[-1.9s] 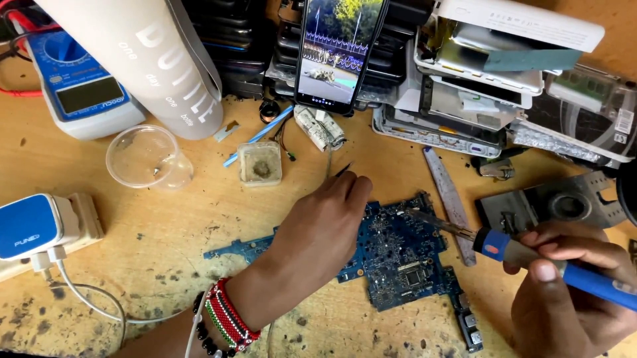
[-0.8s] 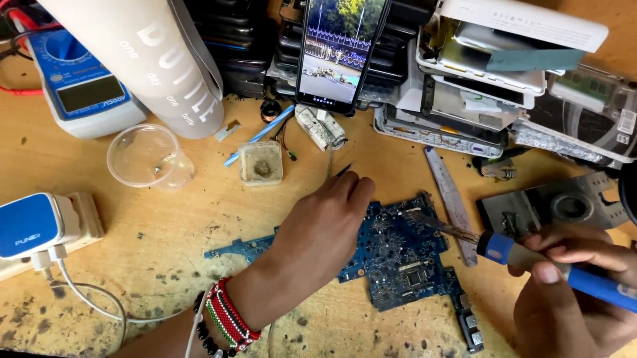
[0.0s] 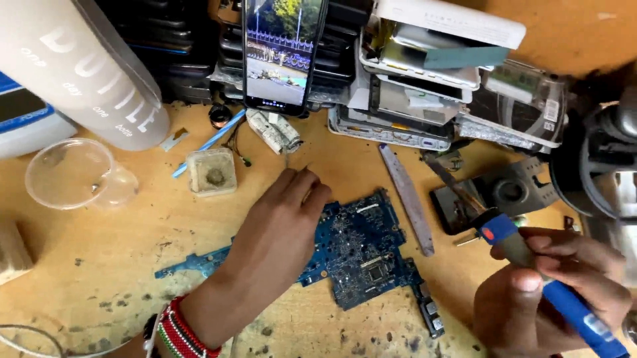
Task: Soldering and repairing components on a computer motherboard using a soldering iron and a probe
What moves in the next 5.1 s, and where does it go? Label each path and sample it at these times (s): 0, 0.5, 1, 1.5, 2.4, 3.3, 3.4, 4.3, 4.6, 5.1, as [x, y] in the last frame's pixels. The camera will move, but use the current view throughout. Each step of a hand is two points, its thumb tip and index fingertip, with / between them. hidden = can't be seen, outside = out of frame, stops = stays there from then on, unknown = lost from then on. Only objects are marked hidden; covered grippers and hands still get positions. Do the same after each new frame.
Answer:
blue and grey soldering iron: [518, 251] [567, 256] [582, 256] [532, 259] [506, 257] [512, 260] [514, 260] [499, 258] [497, 261] [472, 257]
black tweezers: hidden hidden hidden [328, 181] [365, 173] [361, 218] [348, 214] [331, 185] [331, 184] [335, 189]
left hand: [302, 217]/[322, 199] [305, 192]/[327, 182] [319, 173]/[324, 168] [306, 203]/[306, 191] [349, 199]/[366, 194] [365, 209]/[370, 197] [363, 205]/[366, 193] [344, 191]/[345, 186] [345, 193]/[346, 191] [350, 196]/[353, 193]
right hand: [529, 268]/[547, 260] [496, 316]/[505, 253] [510, 335]/[512, 261] [500, 280]/[497, 269] [491, 257]/[507, 266] [502, 260]/[516, 269] [506, 264]/[521, 271] [500, 251]/[517, 264] [500, 268]/[526, 263] [479, 264]/[503, 256]

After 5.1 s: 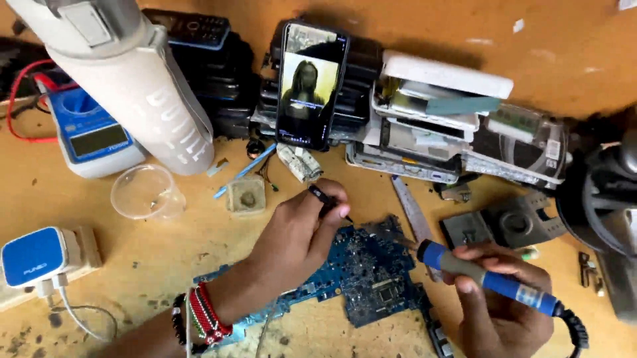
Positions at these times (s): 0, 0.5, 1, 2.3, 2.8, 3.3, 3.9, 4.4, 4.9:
black tweezers: [328, 202] [333, 234] [334, 238] [335, 239] [335, 240] [336, 237] [333, 242] [329, 248] [333, 238]
left hand: [343, 208]/[346, 205] [343, 234]/[350, 230] [343, 239]/[351, 232] [345, 240]/[348, 237] [347, 241]/[348, 236] [346, 241]/[348, 233] [349, 242]/[346, 235] [347, 240]/[354, 231] [348, 243]/[353, 231]

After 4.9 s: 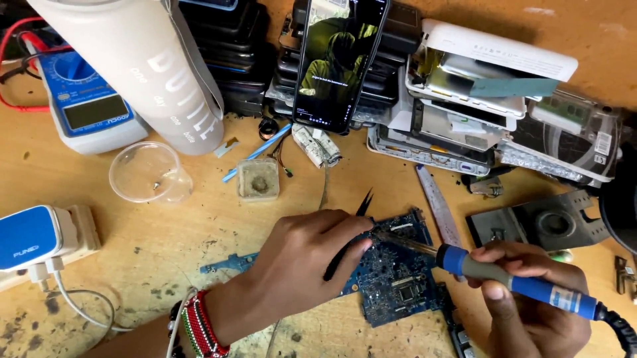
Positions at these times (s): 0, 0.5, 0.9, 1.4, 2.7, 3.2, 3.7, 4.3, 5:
black tweezers: [348, 236] [342, 219] stops
left hand: [364, 242]/[370, 230] [317, 242]/[359, 217] [322, 230]/[356, 219] [323, 230]/[355, 219] [333, 228]/[357, 218] stops

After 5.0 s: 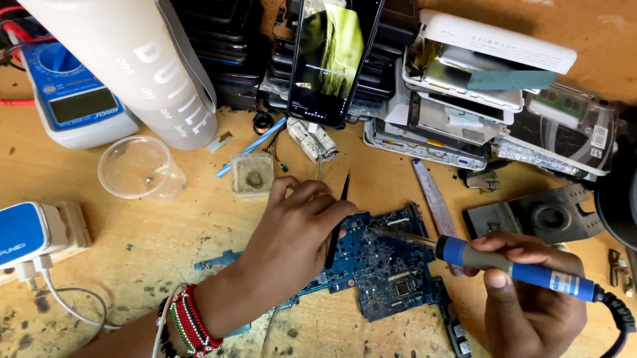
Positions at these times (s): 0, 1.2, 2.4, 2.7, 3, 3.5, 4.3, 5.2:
blue and grey soldering iron: [484, 260] [485, 257] [485, 257] [484, 257] [485, 257] [485, 257] [487, 252] [514, 245]
right hand: [496, 268]/[515, 256] [497, 264]/[517, 254] [499, 264]/[517, 254] [497, 264]/[515, 255] [499, 265]/[515, 255] [500, 265]/[516, 255] [503, 258]/[517, 248] [537, 248]/[548, 240]

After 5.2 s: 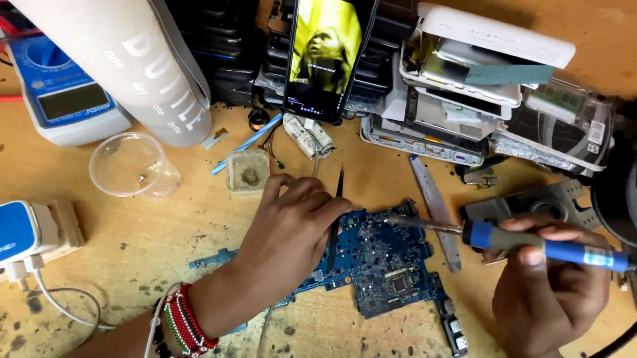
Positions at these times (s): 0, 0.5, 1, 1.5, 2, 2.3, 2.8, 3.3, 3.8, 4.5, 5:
blue and grey soldering iron: [511, 241] [483, 248] stops
left hand: [322, 219]/[348, 211] [323, 219]/[348, 212] [325, 219]/[348, 212] [324, 218]/[349, 213] [325, 219]/[346, 212] [325, 218]/[348, 211] [325, 217]/[348, 212] [326, 218]/[349, 211] [325, 219]/[348, 212] [321, 241]/[345, 216] [320, 237]/[345, 217]
right hand: [533, 244]/[544, 236] [499, 255]/[515, 247] [499, 258]/[513, 248] [498, 258]/[512, 250] [497, 257]/[513, 249] [495, 261]/[511, 251] [495, 262]/[513, 250] [496, 261]/[512, 249] [499, 259]/[515, 249] [499, 258]/[514, 248] [506, 255]/[515, 247]

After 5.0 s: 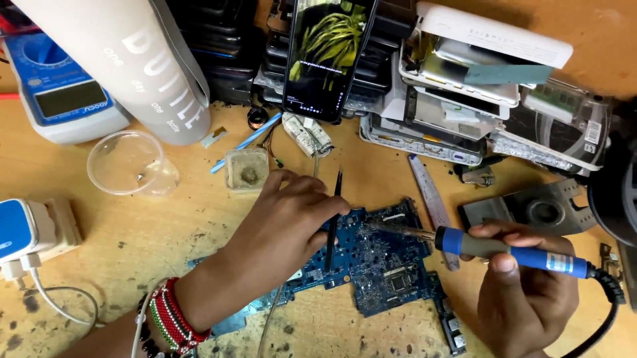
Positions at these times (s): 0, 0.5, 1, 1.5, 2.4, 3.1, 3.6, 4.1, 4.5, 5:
blue and grey soldering iron: [481, 248] [482, 243] [484, 239] stops
right hand: [505, 253]/[514, 246] [505, 248]/[512, 238] [505, 242]/[510, 235] [506, 239]/[508, 230] stops

